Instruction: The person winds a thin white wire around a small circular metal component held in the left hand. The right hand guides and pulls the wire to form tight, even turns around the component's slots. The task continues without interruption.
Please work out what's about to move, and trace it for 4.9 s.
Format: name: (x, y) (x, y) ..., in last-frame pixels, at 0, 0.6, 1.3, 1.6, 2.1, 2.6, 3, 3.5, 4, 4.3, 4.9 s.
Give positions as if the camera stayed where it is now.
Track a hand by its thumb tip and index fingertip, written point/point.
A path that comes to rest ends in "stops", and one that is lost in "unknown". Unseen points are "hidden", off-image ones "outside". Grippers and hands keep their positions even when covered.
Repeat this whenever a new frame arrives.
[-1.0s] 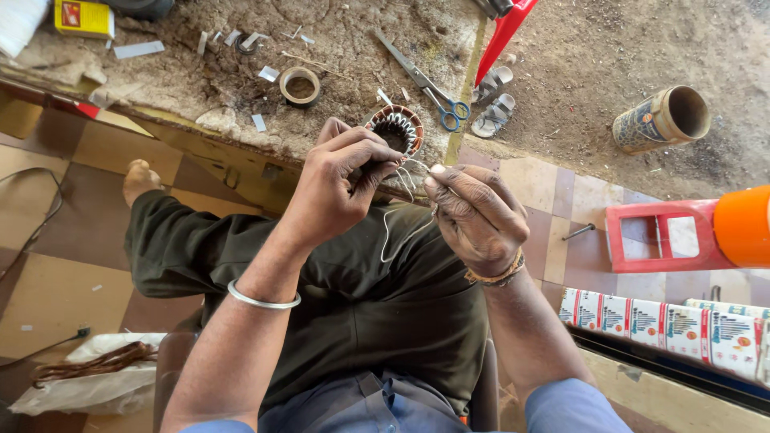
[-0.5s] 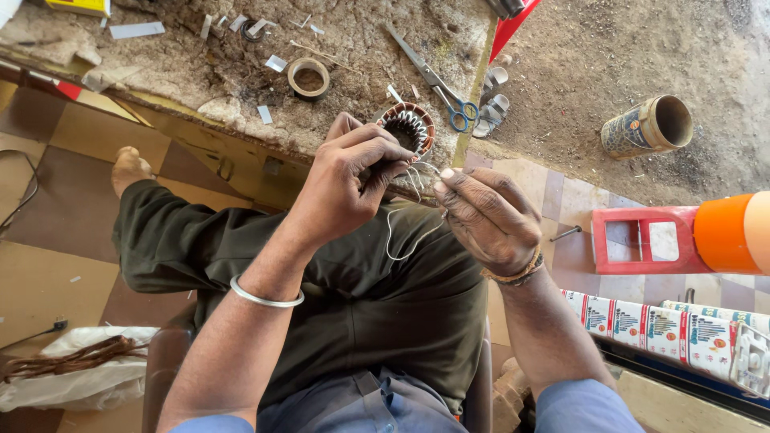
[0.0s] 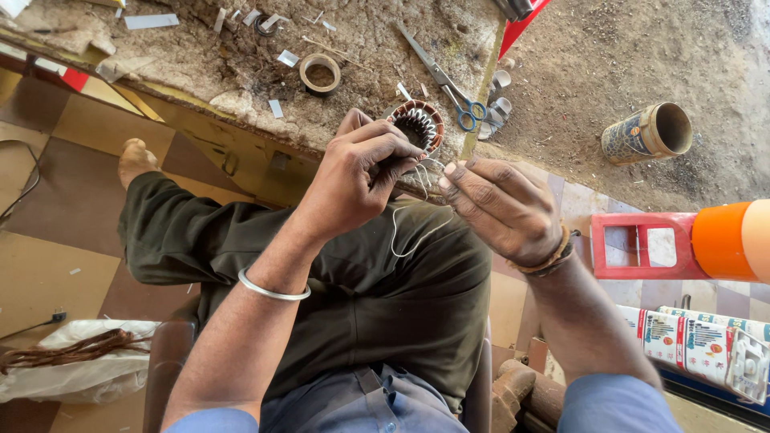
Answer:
thin white wire: (411, 219) (427, 177) (417, 182) (417, 181) (418, 183) (418, 198) (419, 197) (426, 276) (413, 195) (445, 220) (431, 228)
right hand: (459, 202)/(451, 185) (447, 142)/(434, 133) (424, 193)/(433, 179) (421, 190)/(430, 192) (427, 199)/(434, 202) (447, 205)/(456, 195) (435, 214)/(438, 206) (464, 397)/(464, 382) (394, 217)/(403, 212) (466, 219)/(441, 219) (469, 228)/(438, 241)

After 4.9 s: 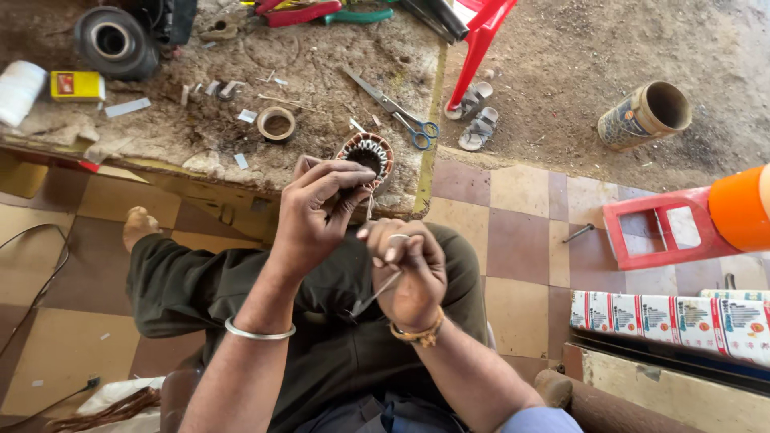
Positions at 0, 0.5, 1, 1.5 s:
left hand: (365, 191)/(367, 175) (377, 220)/(367, 208) (357, 219)/(356, 221) (394, 256)/(405, 257)
right hand: (419, 241)/(395, 258) (424, 264)/(399, 281) (411, 293)/(398, 293) (412, 245)/(407, 250)

